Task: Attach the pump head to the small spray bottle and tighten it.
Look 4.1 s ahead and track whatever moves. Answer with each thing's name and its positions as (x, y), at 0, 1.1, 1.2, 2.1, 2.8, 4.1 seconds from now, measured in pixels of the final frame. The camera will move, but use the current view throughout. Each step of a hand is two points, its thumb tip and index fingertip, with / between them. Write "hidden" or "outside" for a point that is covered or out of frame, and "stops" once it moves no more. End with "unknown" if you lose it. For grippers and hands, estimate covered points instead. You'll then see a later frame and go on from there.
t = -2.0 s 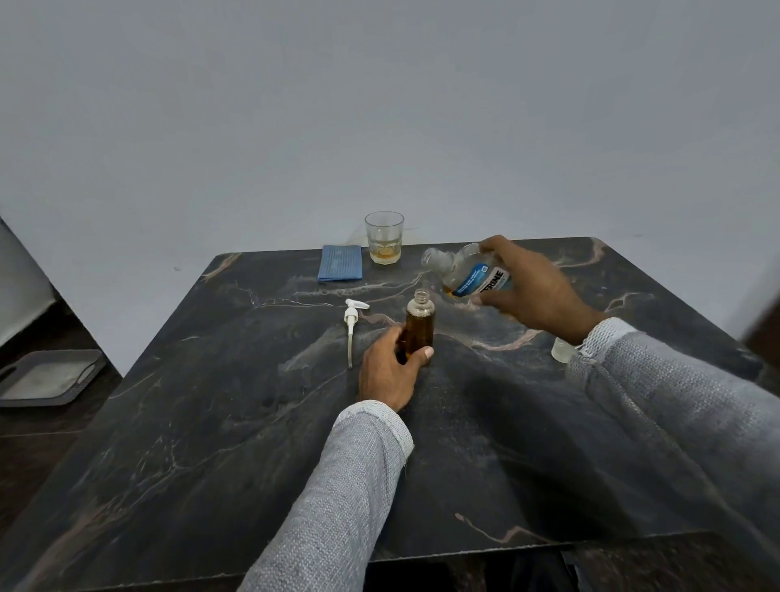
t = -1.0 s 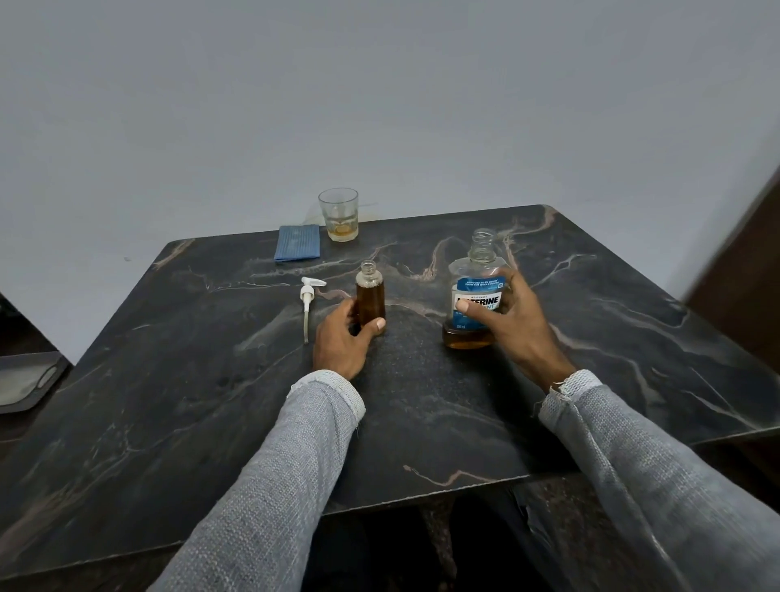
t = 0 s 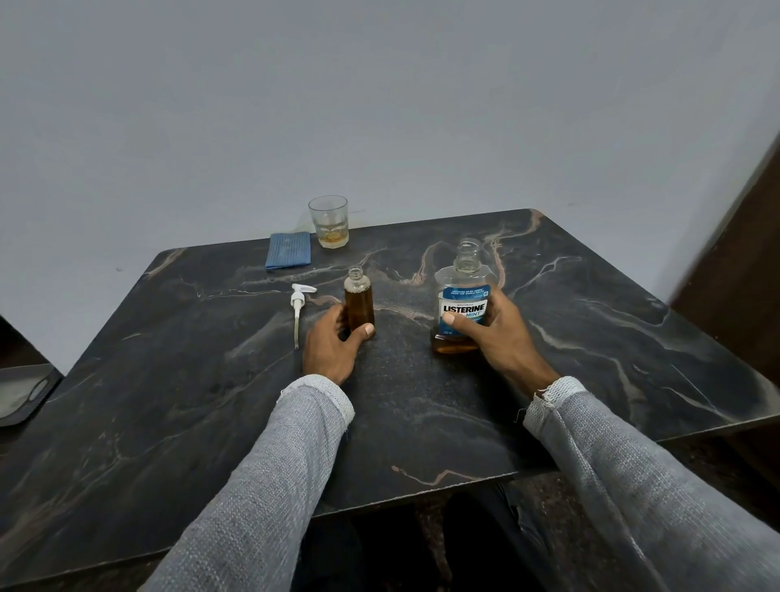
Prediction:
white pump head with tube: (299, 297) (299, 297) (299, 297) (299, 294) (311, 183) (357, 262)
left hand: (370, 328)/(353, 304) (340, 313)/(330, 299) (339, 311)/(330, 299) (299, 283)/(297, 300) (318, 192)/(311, 187) (359, 274)/(358, 255)
right hand: (445, 318)/(459, 289) (348, 321)/(383, 287) (343, 318)/(377, 286) (342, 314)/(367, 290) stops

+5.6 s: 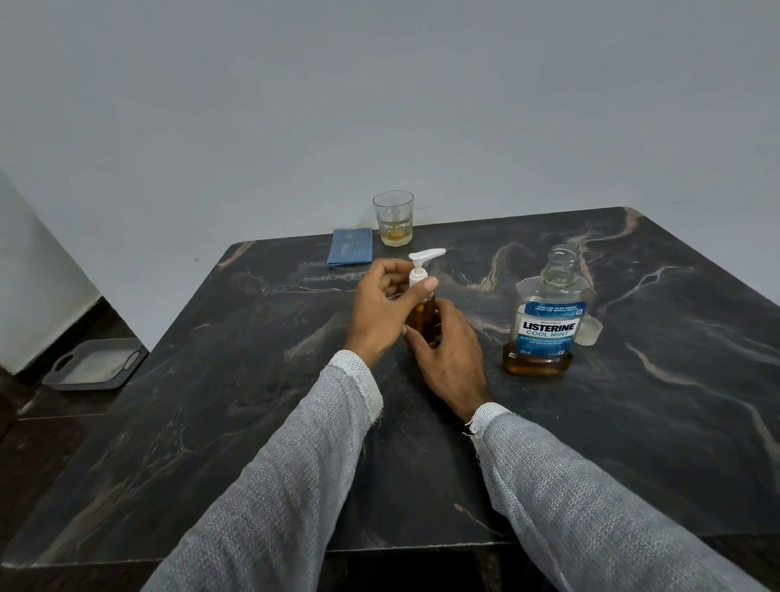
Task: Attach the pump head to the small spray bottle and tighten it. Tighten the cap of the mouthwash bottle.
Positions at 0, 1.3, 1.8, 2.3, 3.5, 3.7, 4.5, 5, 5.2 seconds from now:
translucent mouthwash cap: (587, 331) (587, 331) (587, 331) (587, 331) (587, 331) (595, 328) (592, 240) (568, 255) (566, 257)
left hand: (431, 280)/(414, 264) (430, 280)/(432, 269) (428, 276)/(436, 271) (417, 287)/(402, 261) (547, 351)/(531, 321) stops
right hand: (401, 326)/(425, 300) (402, 326)/(419, 304) (402, 325)/(421, 303) (402, 337)/(441, 296) (574, 331)/(593, 302) (579, 334)/(585, 309) (590, 256)/(573, 218) (567, 263)/(541, 232) (560, 268)/(539, 237)

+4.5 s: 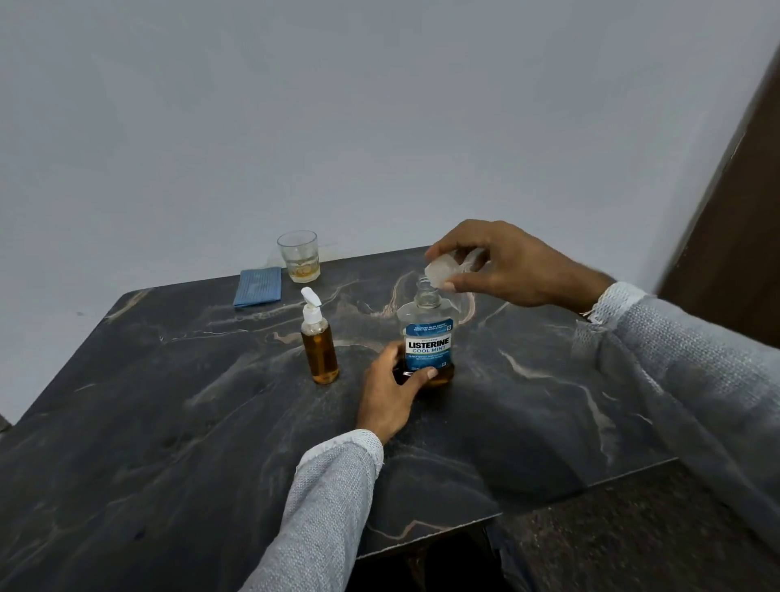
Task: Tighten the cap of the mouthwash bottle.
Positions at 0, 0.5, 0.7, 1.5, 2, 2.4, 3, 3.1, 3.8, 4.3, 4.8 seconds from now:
translucent mouthwash cap: (441, 271) (427, 284) (426, 285) (426, 286) (426, 288) (425, 284) hidden hidden hidden hidden (427, 293)
left hand: (432, 369)/(418, 341) (432, 370)/(418, 341) (433, 369)/(419, 342) (430, 370)/(413, 339) (432, 370)/(416, 340) (433, 368)/(418, 339) (433, 369)/(415, 340) (433, 370)/(414, 340) (432, 371)/(414, 343) (432, 369)/(411, 340) (413, 375)/(409, 342)
right hand: (444, 283)/(429, 253) (429, 290)/(409, 266) (425, 295)/(409, 270) (412, 290)/(415, 273) (412, 291)/(412, 277) (402, 285)/(423, 269) (399, 276)/(431, 284) (395, 277)/(425, 283) (388, 285)/(423, 287) (395, 268)/(435, 291) (435, 279)/(443, 276)

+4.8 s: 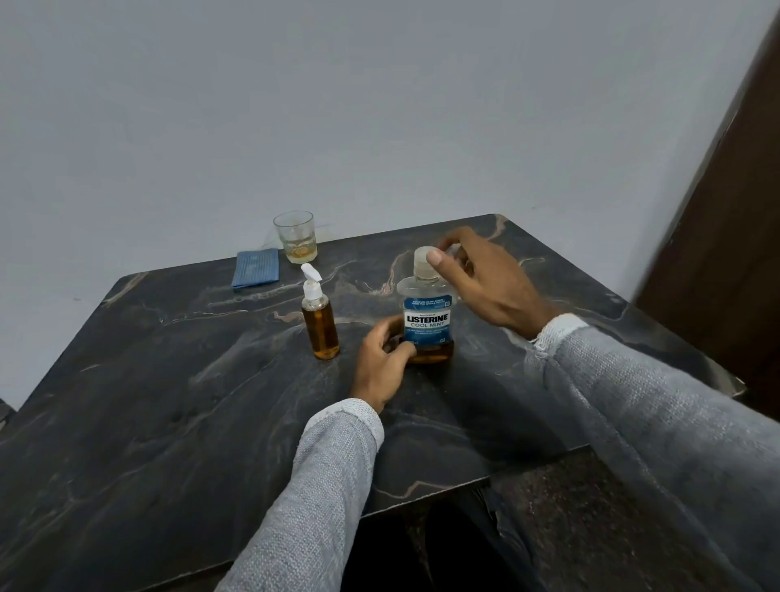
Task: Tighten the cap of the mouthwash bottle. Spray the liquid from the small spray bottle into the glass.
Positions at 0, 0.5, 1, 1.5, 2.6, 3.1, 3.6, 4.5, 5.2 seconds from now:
Listerine mouthwash bottle: (427, 316) (428, 315) (488, 297) (528, 275) (532, 277) (520, 274) stops
small clear spray bottle: (321, 326) (321, 326) (321, 326) (321, 326) (321, 326) (321, 326) (317, 324) (341, 323) (356, 254)
white pump head with tube: (312, 282) (312, 282) (312, 282) (312, 282) (312, 282) (312, 282) (310, 282) (337, 273) (352, 212)
translucent mouthwash cap: (425, 262) (427, 260) (497, 246) (539, 226) (544, 226) (535, 225) stops
left hand: (412, 346)/(407, 315) (400, 342)/(402, 311) (403, 344)/(402, 314) (402, 345)/(403, 314) (403, 347)/(402, 320) (340, 358)/(348, 341) (298, 358)/(294, 338) (318, 339)/(317, 310) (316, 235)/(274, 221)
right hand: (433, 249)/(440, 248) (413, 348)/(428, 304) (466, 325)/(493, 303) (503, 298)/(533, 283) (519, 303)/(553, 299) (369, 339)/(386, 311) (307, 327)/(319, 287) (323, 315)/(336, 248) (340, 246)/(350, 195)

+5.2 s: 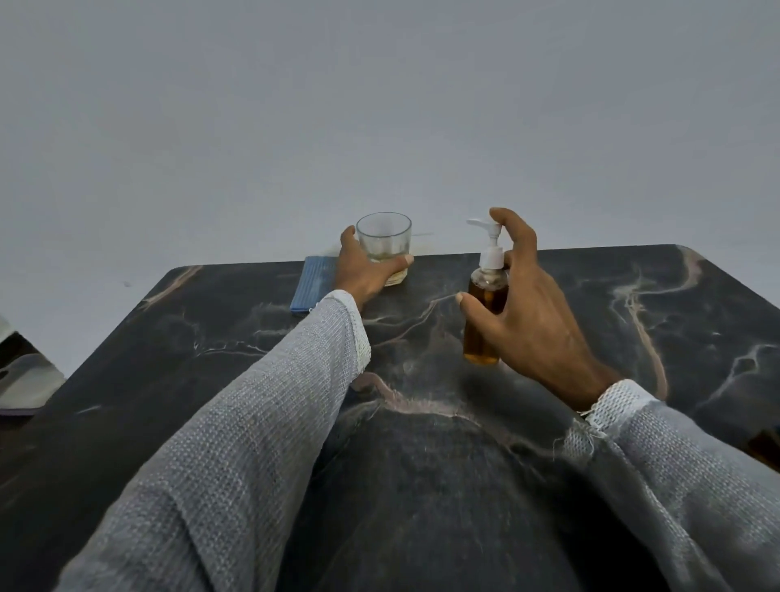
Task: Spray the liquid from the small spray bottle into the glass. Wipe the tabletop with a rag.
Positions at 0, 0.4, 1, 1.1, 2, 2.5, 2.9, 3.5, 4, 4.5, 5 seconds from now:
small clear spray bottle: (485, 315) (491, 328) (541, 478) (537, 515) (493, 557) (522, 533) (509, 519) (535, 518) (547, 533) (547, 531) (531, 477)
white pump head with tube: (491, 244) (498, 255) (524, 359) (512, 393) (444, 431) (485, 414) (470, 398) (539, 407) (552, 432) (565, 446) (550, 400)
clear drinking glass: (385, 248) (385, 250) (394, 399) (401, 426) (402, 441) (406, 443) (404, 447) (409, 443) (407, 439) (408, 439) (405, 429)
left hand: (412, 257)/(356, 227) (413, 261)/(366, 229) (440, 426)/(372, 350) (458, 461)/(377, 372) (453, 485)/(379, 387) (463, 493)/(379, 389) (467, 501)/(381, 392) (463, 485)/(379, 389) (459, 481)/(374, 387) (460, 483)/(372, 387) (449, 487)/(376, 394)
right hand: (456, 295)/(494, 213) (462, 303)/(504, 218) (486, 401)/(521, 313) (478, 429)/(500, 343) (424, 460)/(420, 390) (470, 433)/(472, 393) (453, 419)/(451, 376) (465, 461)/(529, 360) (502, 477)/(555, 376) (520, 535)/(551, 444) (515, 527)/(552, 451)

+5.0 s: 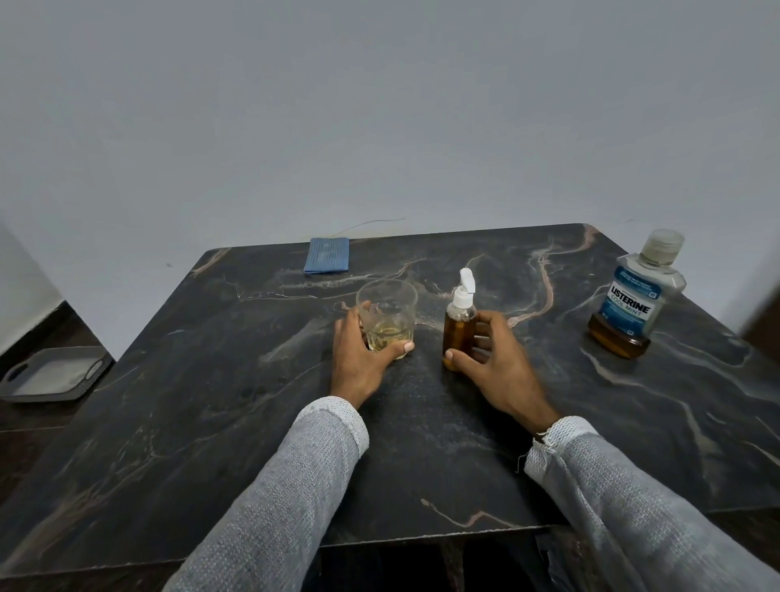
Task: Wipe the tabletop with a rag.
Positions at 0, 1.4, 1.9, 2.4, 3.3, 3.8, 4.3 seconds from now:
small clear spray bottle: (458, 336) (428, 242) (425, 231) stops
white pump head with tube: (464, 288) (431, 206) (428, 195) (428, 195) (432, 194) stops
clear drinking glass: (388, 317) (375, 240) (375, 235) stops
left hand: (413, 344)/(370, 301) (389, 263)/(364, 243) (387, 255)/(362, 241) stops
right hand: (447, 354)/(466, 315) (417, 263)/(432, 239) (415, 252)/(430, 232) (416, 252)/(429, 241) (419, 248)/(434, 241) stops

